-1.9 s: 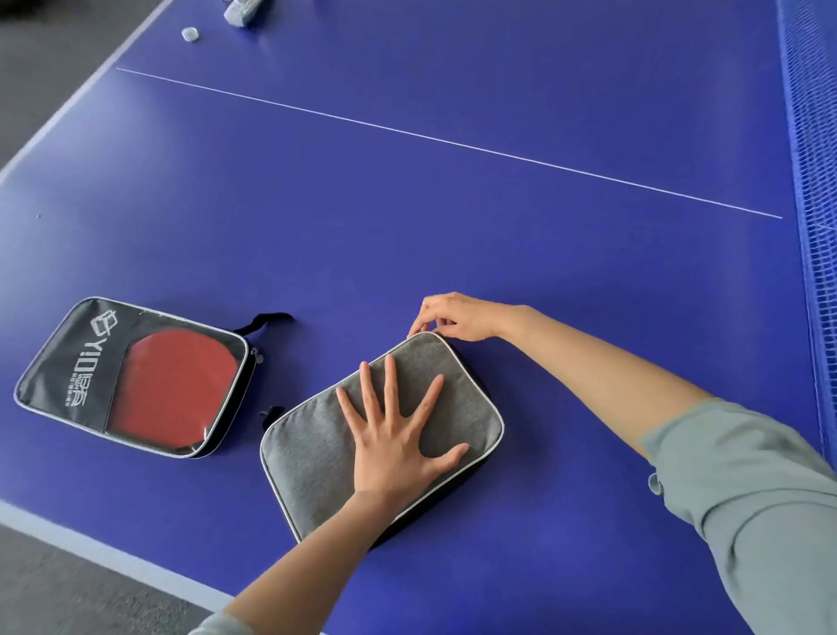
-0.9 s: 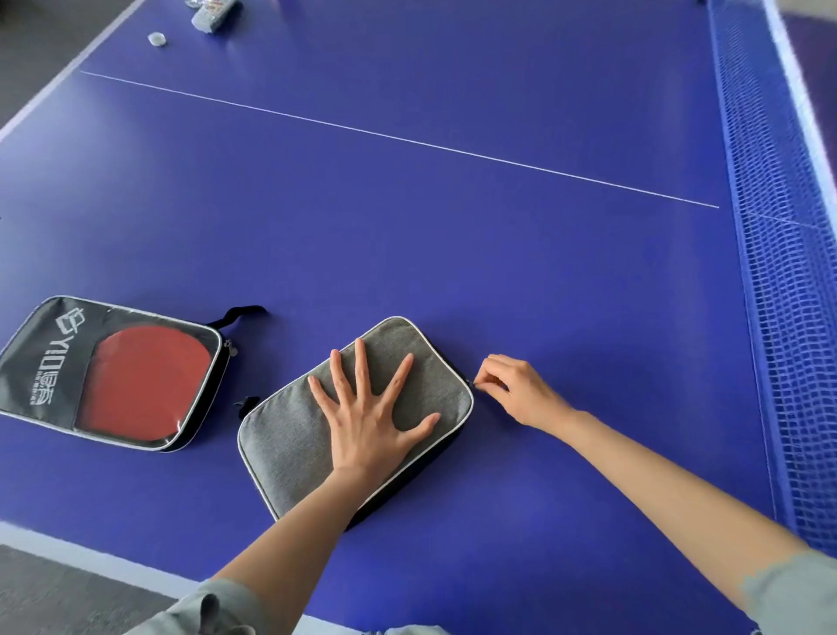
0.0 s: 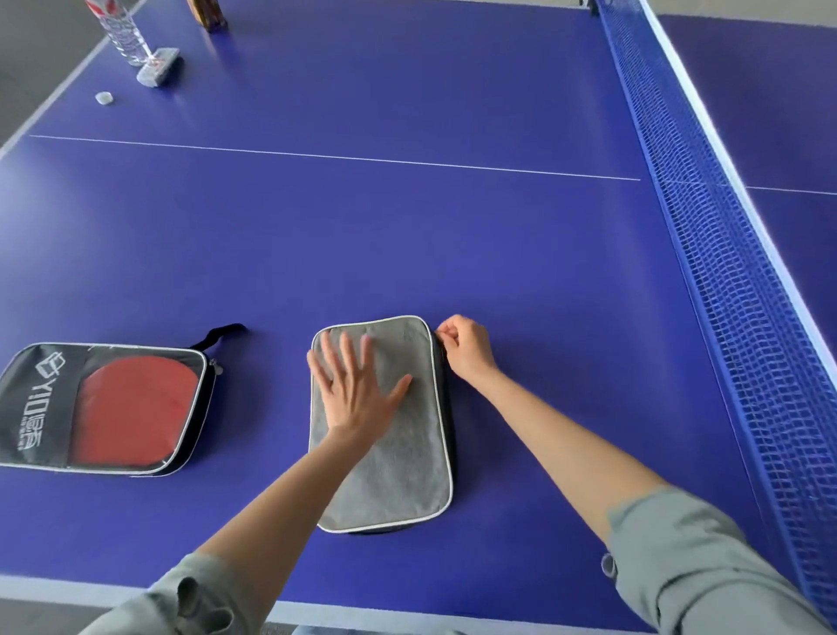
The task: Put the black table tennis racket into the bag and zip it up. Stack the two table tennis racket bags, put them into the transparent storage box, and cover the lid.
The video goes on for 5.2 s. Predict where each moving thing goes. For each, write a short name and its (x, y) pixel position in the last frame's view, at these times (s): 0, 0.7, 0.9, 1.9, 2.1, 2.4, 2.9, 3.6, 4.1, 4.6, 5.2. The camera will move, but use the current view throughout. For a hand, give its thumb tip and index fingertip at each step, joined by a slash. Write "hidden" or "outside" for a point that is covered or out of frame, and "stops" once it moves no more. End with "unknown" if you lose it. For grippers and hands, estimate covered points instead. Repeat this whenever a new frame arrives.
gray fabric racket bag: (381, 422) (381, 421) (379, 420) (358, 402) (358, 400) (361, 402) (360, 401) (359, 400) (357, 390) (267, 337) (28, 378)
left hand: (406, 371)/(369, 331) (417, 375)/(412, 336) (416, 374)/(412, 336) (416, 393)/(416, 353) (419, 391)/(419, 351) (422, 392)/(419, 354) (421, 391)/(417, 353) (301, 423)/(305, 457) (313, 396)/(326, 419) (214, 349)/(220, 360) outside
right hand: (445, 334)/(444, 337) (459, 385)/(456, 395) (470, 437)/(466, 451) (447, 323)/(442, 333) (452, 332)/(447, 336) (483, 367)/(479, 376) (476, 454)/(469, 460) (407, 410)/(410, 441) (398, 394)/(403, 413) (315, 350)/(333, 349) (52, 402)/(104, 398)

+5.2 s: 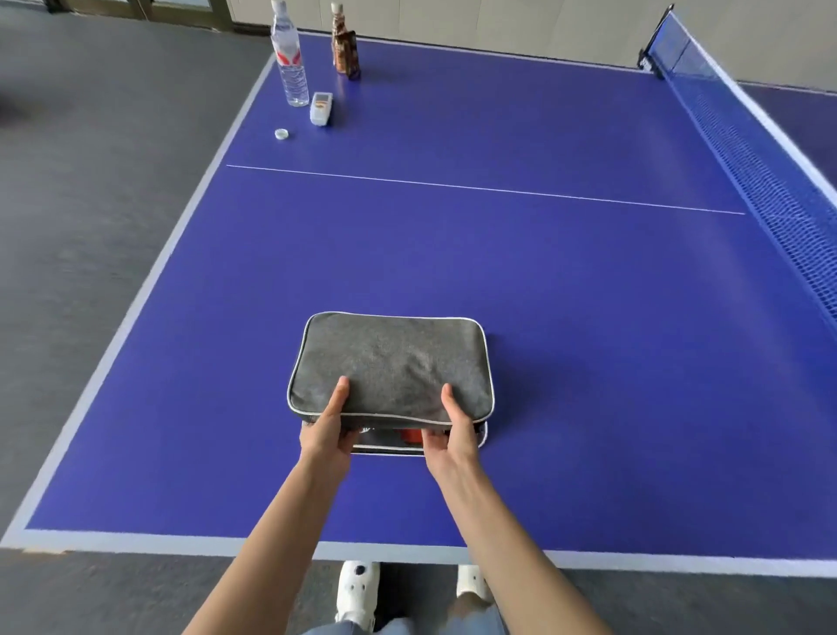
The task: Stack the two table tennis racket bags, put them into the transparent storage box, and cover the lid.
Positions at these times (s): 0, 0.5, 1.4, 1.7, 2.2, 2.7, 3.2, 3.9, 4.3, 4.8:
gray fabric racket bag: (391, 368) (396, 384) (401, 365) (496, 401) outside outside outside outside outside outside
black racket bag with clear window and red racket: (391, 439) (396, 450) (394, 426) (468, 463) outside outside outside outside outside outside
left hand: (351, 379)/(341, 394) (355, 402)/(327, 437) (386, 370)/(381, 389) (478, 410)/(461, 417) outside outside outside outside outside outside
right hand: (437, 384)/(442, 385) (437, 413)/(445, 436) (437, 383)/(441, 404) (536, 445)/(538, 452) outside outside outside outside outside outside

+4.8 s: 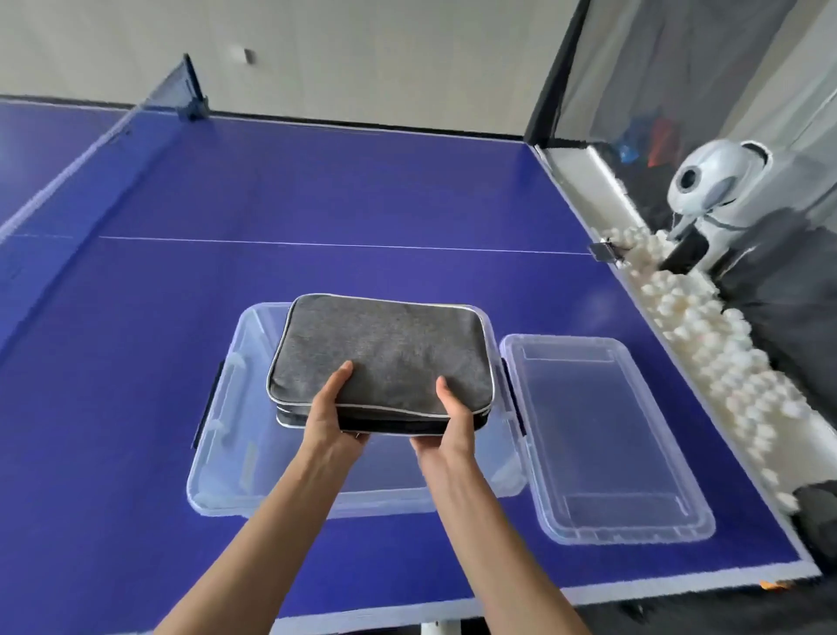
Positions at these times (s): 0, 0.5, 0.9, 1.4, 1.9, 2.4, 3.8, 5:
gray fabric racket bag: (382, 356) (368, 382) (367, 392) (367, 384) (366, 389) (368, 388) (376, 389) (376, 389)
black racket bag with clear window and red racket: (381, 424) (375, 438) (371, 449) stops
transparent storage box lid: (600, 432) (600, 432) (600, 432) (600, 432) (600, 432) (600, 432) (597, 430) (616, 371)
left hand: (362, 365)/(366, 374) (354, 394)/(352, 399) (351, 394)/(356, 416) (362, 439)/(337, 358) (355, 466)/(363, 377) (377, 399)/(371, 366) (560, 438)/(547, 407) (579, 363)/(528, 342)
right hand: (427, 377)/(438, 381) (400, 399)/(400, 405) (397, 408)/(409, 436) (379, 427)/(406, 354) (400, 442)/(384, 370) (386, 401)/(388, 366) (644, 423)/(641, 399) (658, 344)/(669, 338)

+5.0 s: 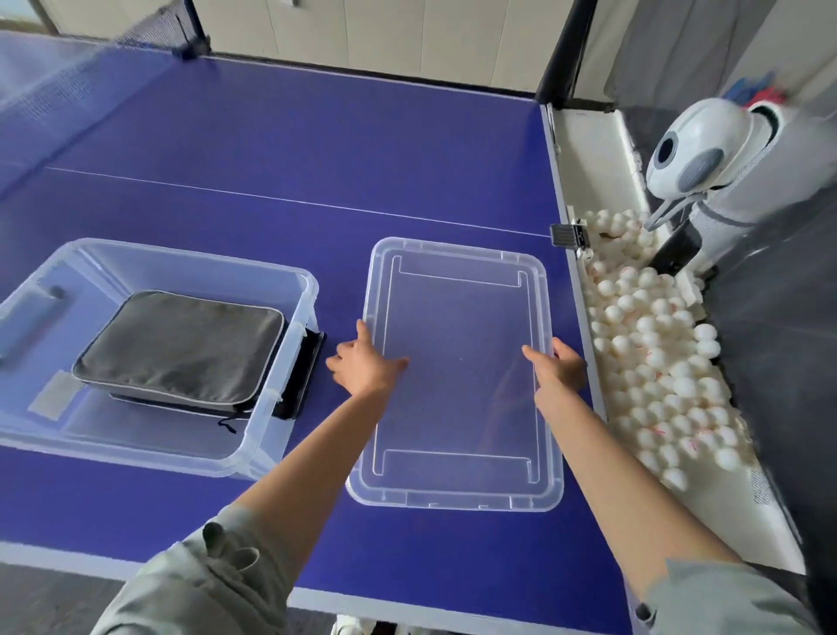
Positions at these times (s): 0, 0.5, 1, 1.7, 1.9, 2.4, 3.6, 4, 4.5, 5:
transparent storage box lid: (456, 369) (277, 296) (152, 350) (163, 355) (163, 355) (157, 356) (129, 345) (133, 344) (135, 344) (141, 345)
left hand: (406, 353)/(358, 321) (195, 310)/(128, 315) (79, 391)/(15, 438) (107, 392)/(46, 441) (108, 395)/(40, 443) (95, 386)/(69, 362) (40, 312)/(29, 276) (38, 300)/(35, 311) (30, 298)/(15, 312) (28, 298)/(15, 310)
right hand: (526, 347)/(554, 343) (323, 227)/(354, 200) (145, 268)/(170, 235) (165, 278)/(178, 242) (164, 277)/(175, 239) (170, 274)/(177, 239) (115, 309)/(147, 274) stops

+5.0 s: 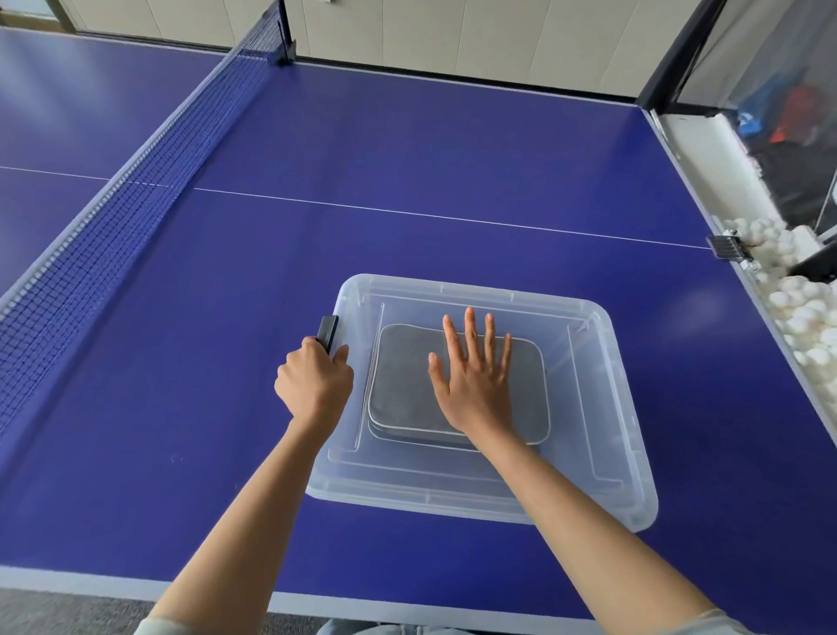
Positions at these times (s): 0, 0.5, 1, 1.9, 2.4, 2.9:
transparent storage box lid: (480, 393) (473, 393) (469, 400) (465, 399) (464, 400) (471, 388)
left hand: (334, 346)/(316, 358) (419, 341)/(400, 305) (517, 370)/(499, 321) (516, 368)/(496, 320) (517, 367)/(497, 321) (461, 370)/(449, 322)
right hand: (434, 355)/(450, 316) (443, 347)/(454, 314) (597, 383)/(627, 363) (606, 375)/(614, 378) (608, 385)/(634, 352) (482, 377)/(497, 333)

